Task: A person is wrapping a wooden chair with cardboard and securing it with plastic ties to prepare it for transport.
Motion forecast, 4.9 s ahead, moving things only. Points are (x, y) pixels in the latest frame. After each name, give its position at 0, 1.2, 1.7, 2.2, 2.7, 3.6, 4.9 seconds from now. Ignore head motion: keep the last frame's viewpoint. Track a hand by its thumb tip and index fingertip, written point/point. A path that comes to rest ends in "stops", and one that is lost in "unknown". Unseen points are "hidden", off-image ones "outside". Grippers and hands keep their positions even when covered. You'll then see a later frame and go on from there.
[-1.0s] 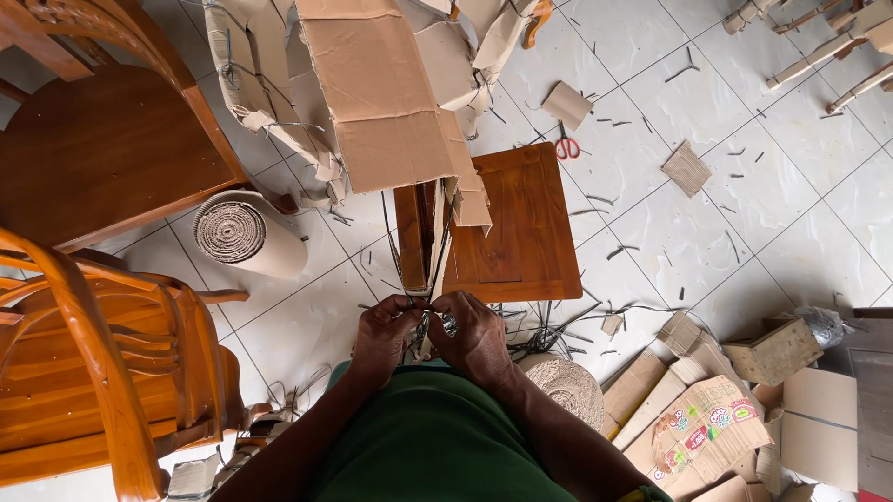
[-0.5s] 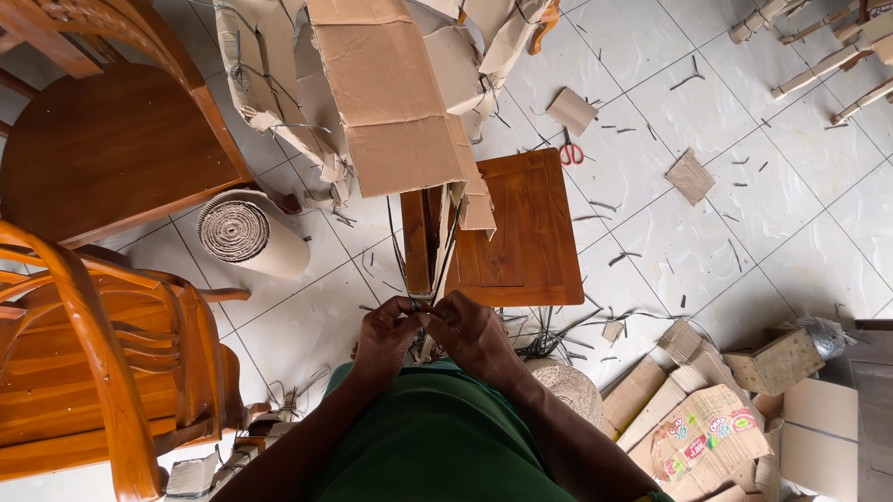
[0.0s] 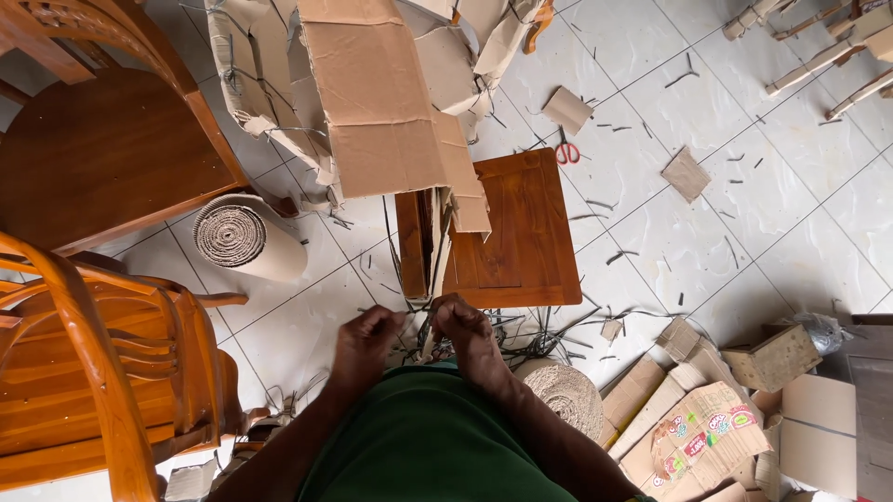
left hand: (406, 315)/(406, 331) (396, 281)/(383, 322) (397, 280)/(388, 315) (399, 294)/(409, 307) (428, 303)/(415, 325) (420, 312)/(413, 323) (392, 330)/(404, 312)
right hand: (441, 309)/(437, 335) (455, 275)/(464, 301) (442, 274)/(447, 296) (438, 292)/(433, 292) (444, 303)/(443, 308) (461, 290)/(460, 310) (431, 331)/(425, 330)

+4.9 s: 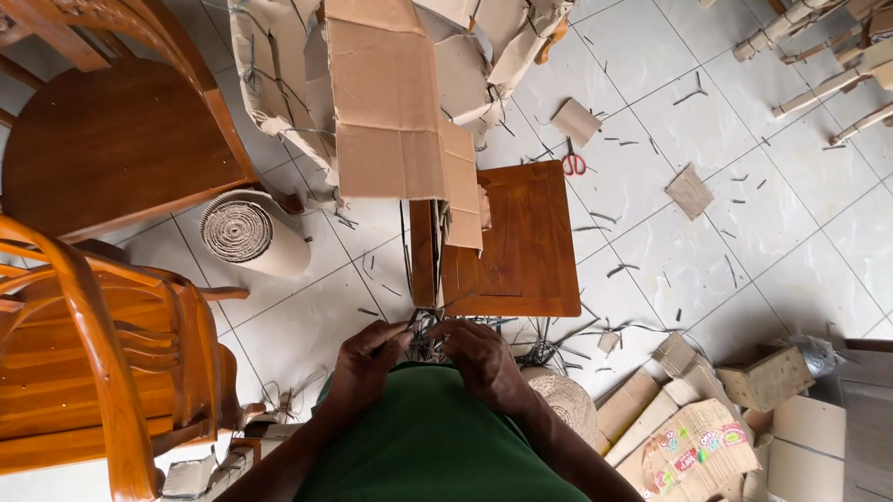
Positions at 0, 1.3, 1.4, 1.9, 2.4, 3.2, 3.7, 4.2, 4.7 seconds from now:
left hand: (403, 343)/(415, 325) (421, 333)/(435, 347) (424, 325)/(434, 335) (421, 324)/(429, 322) (430, 328)/(435, 332) (429, 333)/(436, 349) (419, 330)/(413, 350) (418, 322)/(415, 340) (412, 323)/(412, 329)
right hand: (442, 348)/(436, 346) (435, 319)/(432, 318) (436, 318)/(431, 319) (427, 320)/(425, 321) (435, 325)/(431, 322) (441, 327)/(439, 327) (457, 319)/(468, 331) (436, 336)/(444, 341) (450, 327)/(455, 333)

